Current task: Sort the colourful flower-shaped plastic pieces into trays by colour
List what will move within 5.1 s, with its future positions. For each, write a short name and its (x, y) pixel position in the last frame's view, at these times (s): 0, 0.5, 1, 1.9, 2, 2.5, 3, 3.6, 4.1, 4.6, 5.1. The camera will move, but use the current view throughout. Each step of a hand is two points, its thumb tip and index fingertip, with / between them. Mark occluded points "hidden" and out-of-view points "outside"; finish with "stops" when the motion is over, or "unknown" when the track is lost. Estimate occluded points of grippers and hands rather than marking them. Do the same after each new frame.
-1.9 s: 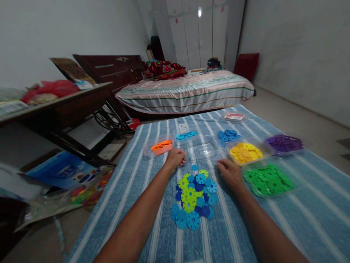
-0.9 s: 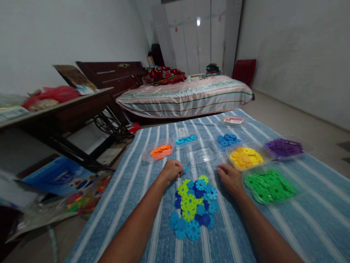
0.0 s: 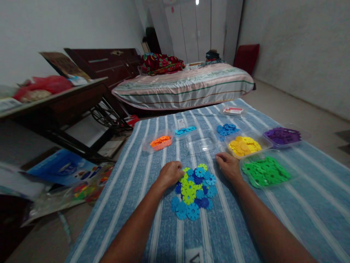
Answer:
lime green flower piece: (184, 179) (184, 179) (182, 178) (203, 138) (209, 137) (212, 142) (212, 142) (212, 142) (212, 142) hidden hidden
lime green flower piece: hidden hidden hidden (189, 186) (189, 186) (189, 186) (190, 187) (198, 152) (209, 142) hidden hidden
left hand: (181, 173)/(183, 174) (184, 181)/(182, 179) (182, 176)/(178, 175) (199, 139)/(200, 140) (203, 138)/(206, 139) (196, 145)/(197, 148) (192, 191)/(188, 187) (196, 151)/(194, 153) (204, 135)/(206, 135) (182, 172)/(185, 171) (187, 174)/(183, 173)

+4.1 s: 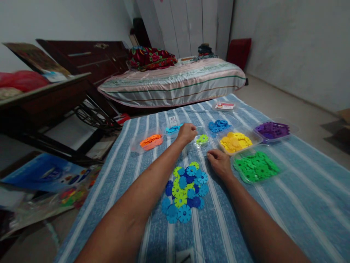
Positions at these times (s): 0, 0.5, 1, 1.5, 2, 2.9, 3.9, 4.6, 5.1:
lime green flower piece: (178, 172) (178, 172) (177, 172) (185, 144) (200, 138) hidden hidden hidden hidden
lime green flower piece: (194, 166) (194, 166) (194, 166) (194, 166) (194, 166) (197, 167) (199, 135) hidden hidden
left hand: (195, 133)/(198, 133) (173, 173)/(176, 171) (178, 175)/(174, 173) (182, 142)/(181, 142) (194, 133)/(195, 131) (196, 169)/(193, 168) (195, 133)/(196, 130) (171, 201)/(171, 203) (174, 215)/(177, 208)

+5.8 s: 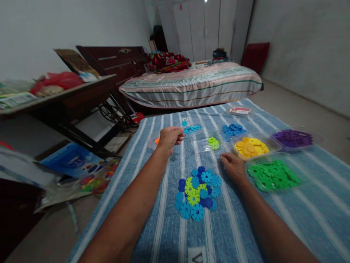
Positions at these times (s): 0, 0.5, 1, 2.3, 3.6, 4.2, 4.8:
light blue flower piece: (186, 210) (186, 210) (186, 210) (186, 210) (188, 210) (189, 196) (177, 118)
left hand: (184, 131)/(183, 131) (176, 198)/(175, 199) (176, 202)/(172, 200) (177, 210)/(178, 207) (189, 206)/(183, 205) (190, 194)/(181, 191) (187, 166)/(184, 169)

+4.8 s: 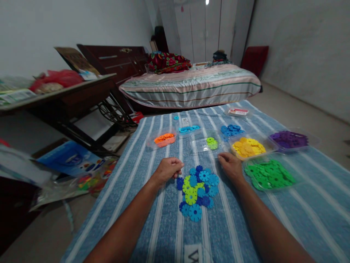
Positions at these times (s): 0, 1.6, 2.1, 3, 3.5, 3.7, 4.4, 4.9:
light blue flower piece: (186, 210) (186, 210) (186, 210) (186, 210) (186, 210) (186, 210) (184, 209) (185, 130)
left hand: (185, 165)/(182, 168) (175, 123)/(175, 122) (177, 122)/(177, 119) (180, 125)/(181, 123) (181, 181)/(180, 185) (185, 198)/(183, 200) (184, 208)/(182, 212) (185, 134)/(183, 135)

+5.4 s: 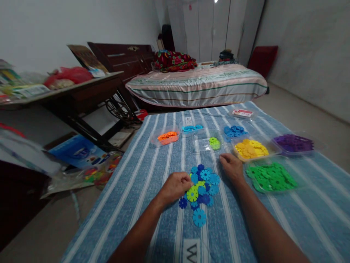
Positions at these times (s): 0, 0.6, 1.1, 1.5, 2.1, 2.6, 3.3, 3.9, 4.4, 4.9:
light blue flower piece: (199, 217) (199, 215) (190, 201) (189, 124) hidden hidden hidden hidden hidden hidden
lime green flower piece: (192, 194) (192, 194) (192, 194) (192, 194) (192, 194) (193, 194) (208, 139) (208, 140) hidden hidden
lime green flower piece: hidden hidden hidden (188, 184) (188, 184) (188, 184) (188, 184) (189, 182) (187, 185) (201, 149)
left hand: (193, 185)/(191, 187) (201, 225)/(202, 214) (195, 201)/(188, 203) (187, 128)/(185, 129) (190, 184)/(188, 187) (195, 201)/(194, 195) (200, 144)/(198, 142) (190, 186)/(189, 181) (187, 183)/(185, 186) (198, 153)/(197, 153)

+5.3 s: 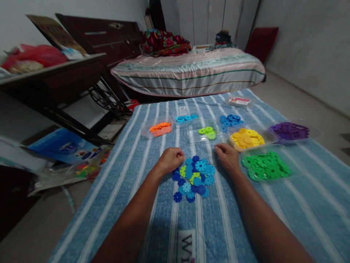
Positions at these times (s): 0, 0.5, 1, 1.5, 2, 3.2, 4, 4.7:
lime green flower piece: (183, 171) (184, 170) (180, 173) (203, 132) hidden hidden hidden hidden
dark blue flower piece: (176, 176) (176, 176) (176, 176) (176, 176) hidden (171, 178) (173, 182) (176, 184)
small light blue flower piece: hidden hidden hidden hidden hidden (180, 183) (180, 183) (180, 172)
left hand: (185, 159)/(184, 160) (185, 176)/(184, 171) (183, 170)/(178, 171) (190, 138)/(189, 139) (177, 178)/(173, 179) (179, 182)/(177, 183) (175, 188)/(177, 186) (179, 173)/(176, 176)

